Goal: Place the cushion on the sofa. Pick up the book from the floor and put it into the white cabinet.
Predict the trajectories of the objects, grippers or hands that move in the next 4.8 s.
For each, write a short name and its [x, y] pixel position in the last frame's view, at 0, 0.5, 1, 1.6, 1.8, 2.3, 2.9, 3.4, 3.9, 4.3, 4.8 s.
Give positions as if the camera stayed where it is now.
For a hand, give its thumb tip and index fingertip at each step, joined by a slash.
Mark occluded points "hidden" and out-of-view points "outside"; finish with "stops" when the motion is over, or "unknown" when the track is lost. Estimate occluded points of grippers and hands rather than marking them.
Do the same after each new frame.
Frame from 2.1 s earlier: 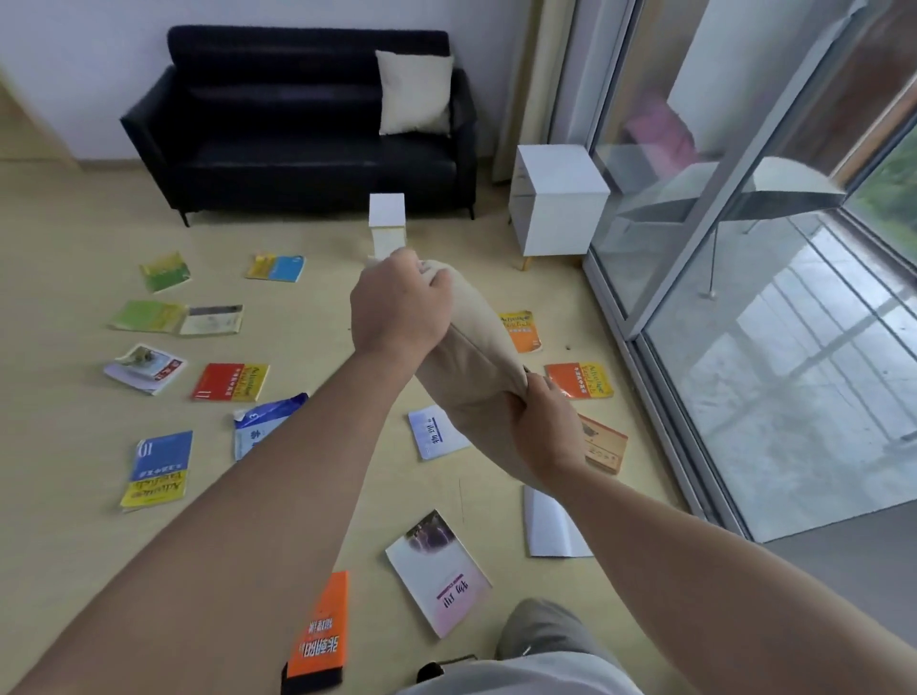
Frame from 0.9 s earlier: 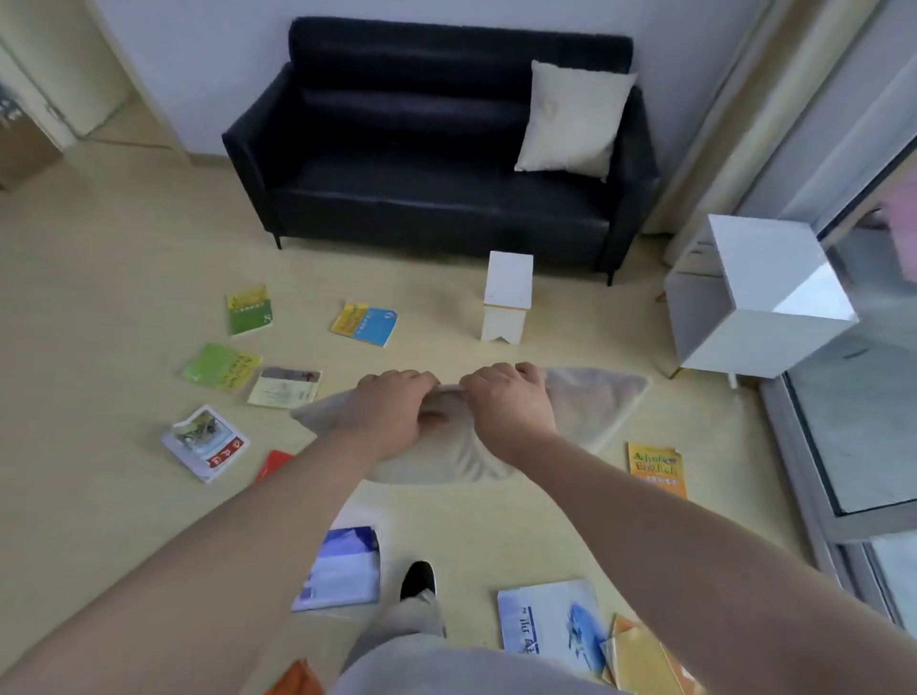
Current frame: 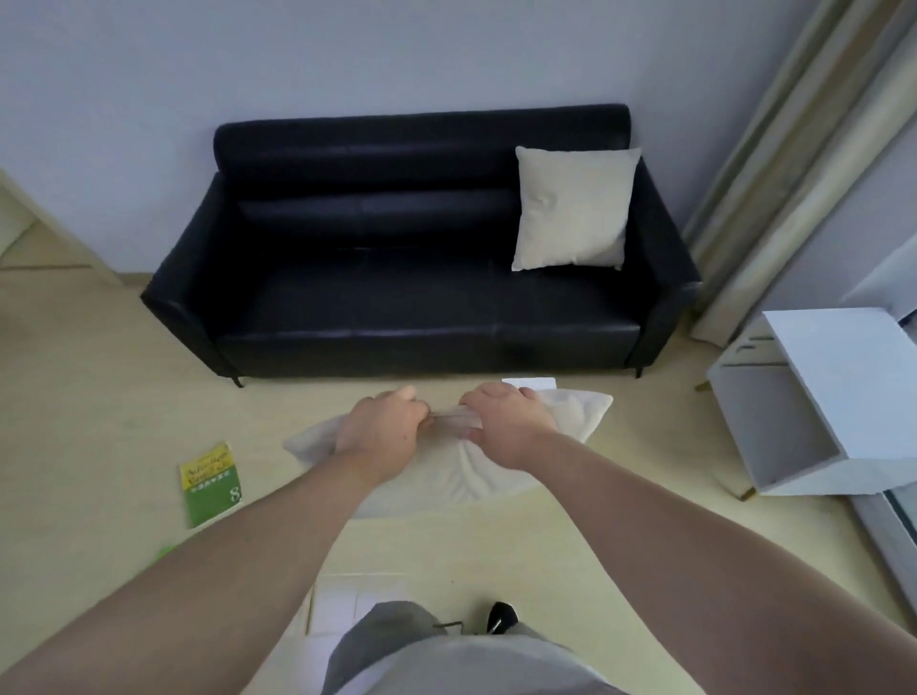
beige cushion: [447, 456] [401, 280] [437, 197] [437, 170] [439, 179] [449, 198] [445, 199] [451, 200] [453, 186] [453, 186] hidden
left hand: [412, 416]/[417, 426] [375, 254]/[384, 267] [419, 175]/[423, 189] [422, 166]/[427, 175] [428, 178]/[430, 188] [439, 195]/[441, 203] [425, 206]/[411, 221] [432, 213]/[415, 222] [488, 167]/[487, 174] [541, 154]/[548, 164] [597, 244]/[610, 260]
right hand: [463, 422]/[462, 400] [451, 283]/[444, 251] [474, 203]/[476, 186] [483, 179]/[475, 161] [482, 190]/[477, 173] [488, 206]/[484, 190] [478, 215]/[476, 201] [480, 214]/[490, 202] [512, 173]/[521, 180] [557, 167]/[574, 179] [578, 306]/[593, 336]

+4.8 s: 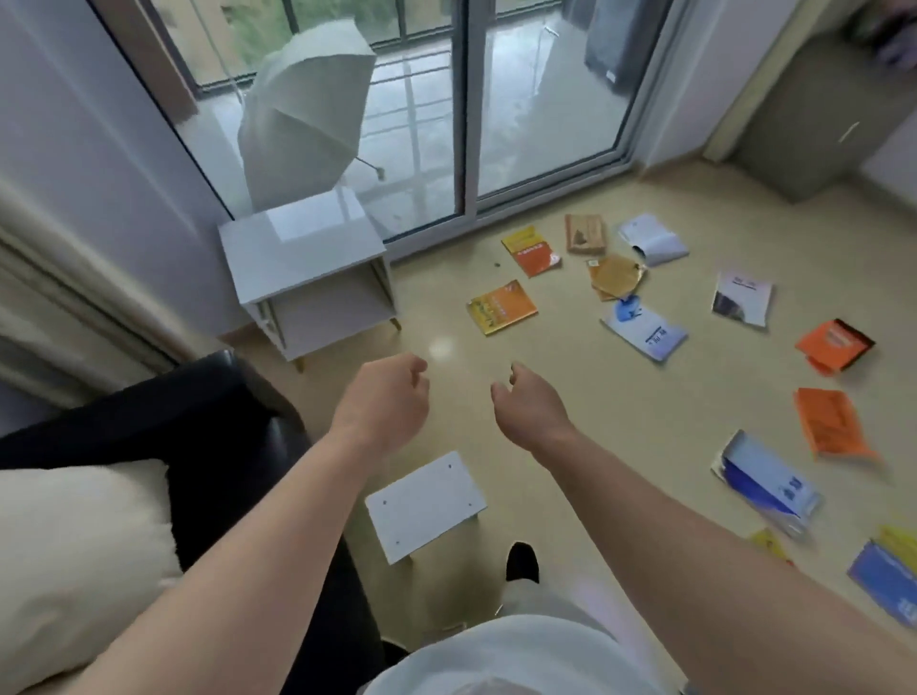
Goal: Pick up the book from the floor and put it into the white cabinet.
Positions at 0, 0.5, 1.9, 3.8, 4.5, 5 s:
blue and white physics book with a satellite picture: [643, 328] [643, 328] [643, 328] [655, 329] [650, 266] [617, 253]
left hand: [417, 371]/[423, 358] [624, 358]/[624, 352] [603, 206]/[604, 209] [616, 281]/[617, 281] [629, 243]/[632, 255] [608, 253]/[605, 254]
right hand: [501, 384]/[514, 368] [692, 367]/[701, 360] [674, 196]/[676, 204] [617, 319]/[622, 323] [641, 275]/[643, 272] [641, 265]/[637, 270]

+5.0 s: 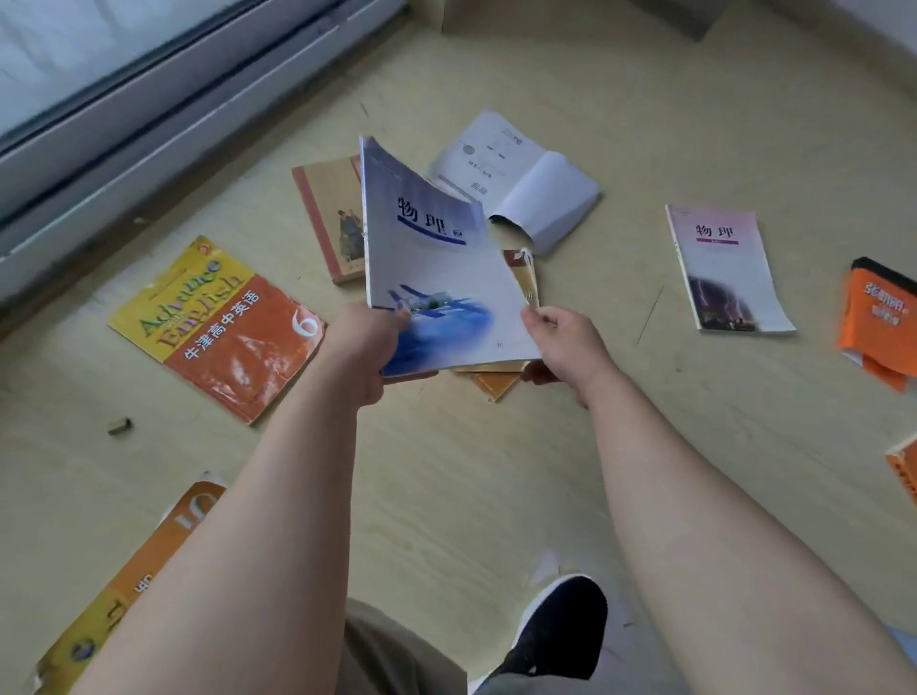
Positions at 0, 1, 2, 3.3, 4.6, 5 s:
blue and white physics book with a satellite picture: [434, 275] [324, 294] [147, 193] hidden outside outside
thin mustard-yellow book: [519, 294] [490, 308] [306, 225] hidden hidden hidden
left hand: [412, 314]/[402, 315] [288, 325]/[286, 313] [213, 264]/[254, 282] outside unknown
right hand: [525, 309]/[518, 327] [514, 364]/[537, 360] [434, 293]/[428, 272] unknown

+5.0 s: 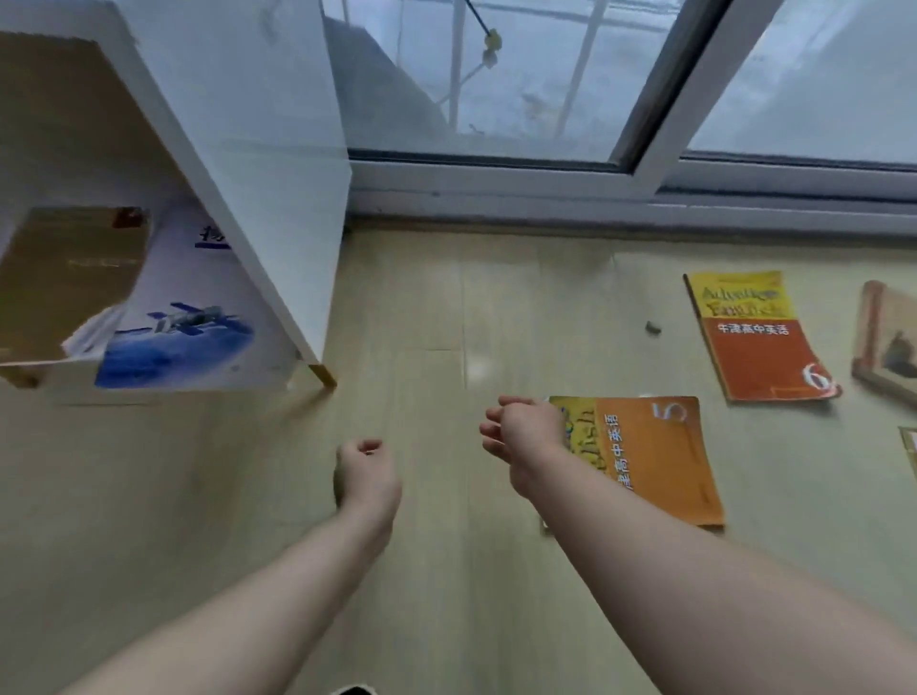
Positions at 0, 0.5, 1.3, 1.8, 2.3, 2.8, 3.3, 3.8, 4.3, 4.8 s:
thin orange book with a green corner: [910, 447] [910, 447] [905, 511] outside [806, 358] [736, 402] [717, 439] [723, 442] [645, 357] [566, 349]
thick tan book with a red spine: [888, 338] [888, 338] [888, 338] [888, 338] [888, 338] [888, 338] [915, 352] [911, 358] outside [741, 296]
left hand: [379, 446]/[381, 447] [723, 443]/[710, 437] outside outside [892, 303]/[898, 372] [846, 403]/[827, 391] [781, 438]/[774, 432] [790, 438]/[789, 428] [732, 378]/[715, 371] [637, 323]/[673, 302]
right hand: [496, 415]/[493, 400] outside outside outside outside outside outside outside outside outside/[901, 326]

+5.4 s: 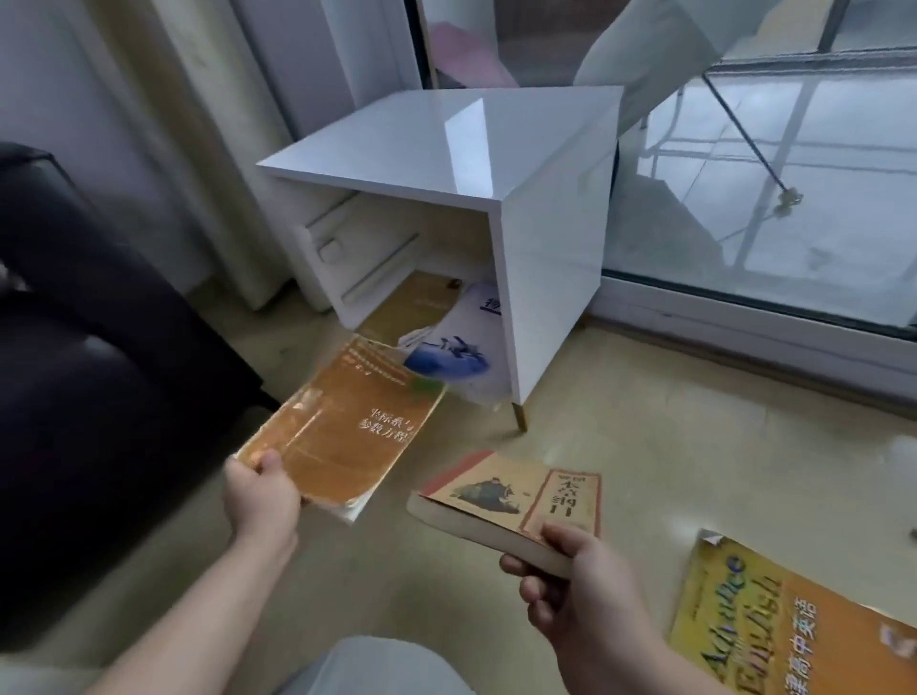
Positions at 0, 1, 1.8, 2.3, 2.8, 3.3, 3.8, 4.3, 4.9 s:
thin mustard-yellow book: [411, 308] hidden [383, 286] [389, 333] hidden hidden hidden hidden hidden
thin orange book with a green corner: [348, 424] [381, 299] [339, 261] [360, 289] hidden hidden hidden hidden hidden
thick tan book with a red spine: [512, 500] [444, 323] [424, 306] hidden hidden hidden hidden hidden hidden
left hand: [265, 452]/[268, 457] [374, 335]/[378, 333] [330, 310]/[332, 304] [344, 315]/[344, 328] [613, 488]/[598, 493] outside outside outside outside
right hand: [544, 529]/[521, 537] [442, 339]/[450, 337] [410, 327]/[426, 325] [384, 364]/[379, 358] [635, 476]/[622, 479] outside unknown

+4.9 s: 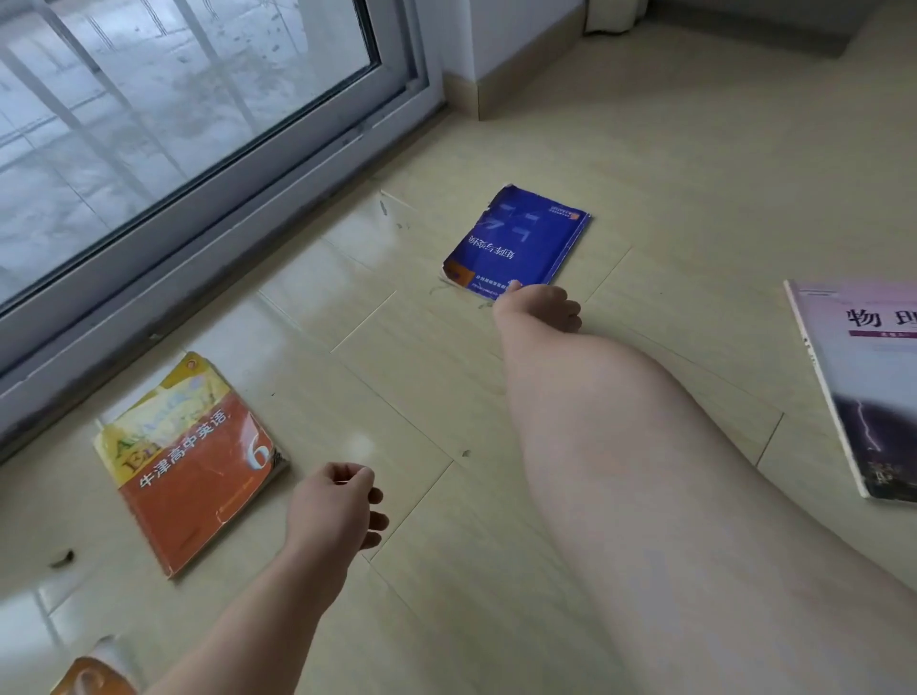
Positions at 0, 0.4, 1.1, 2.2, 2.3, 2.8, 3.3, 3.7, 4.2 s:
dark blue book with white pages: [517, 244] [522, 250] [301, 409] outside outside outside outside hidden hidden
yellow and orange Advance English 5 book: [93, 676] [93, 676] [93, 676] outside outside outside outside hidden hidden
left hand: [364, 473]/[372, 476] [354, 491]/[362, 492] [149, 459]/[53, 365] outside outside outside unknown
right hand: [522, 287]/[545, 307] [524, 311]/[549, 322] [237, 359]/[247, 366] outside outside outside outside unknown

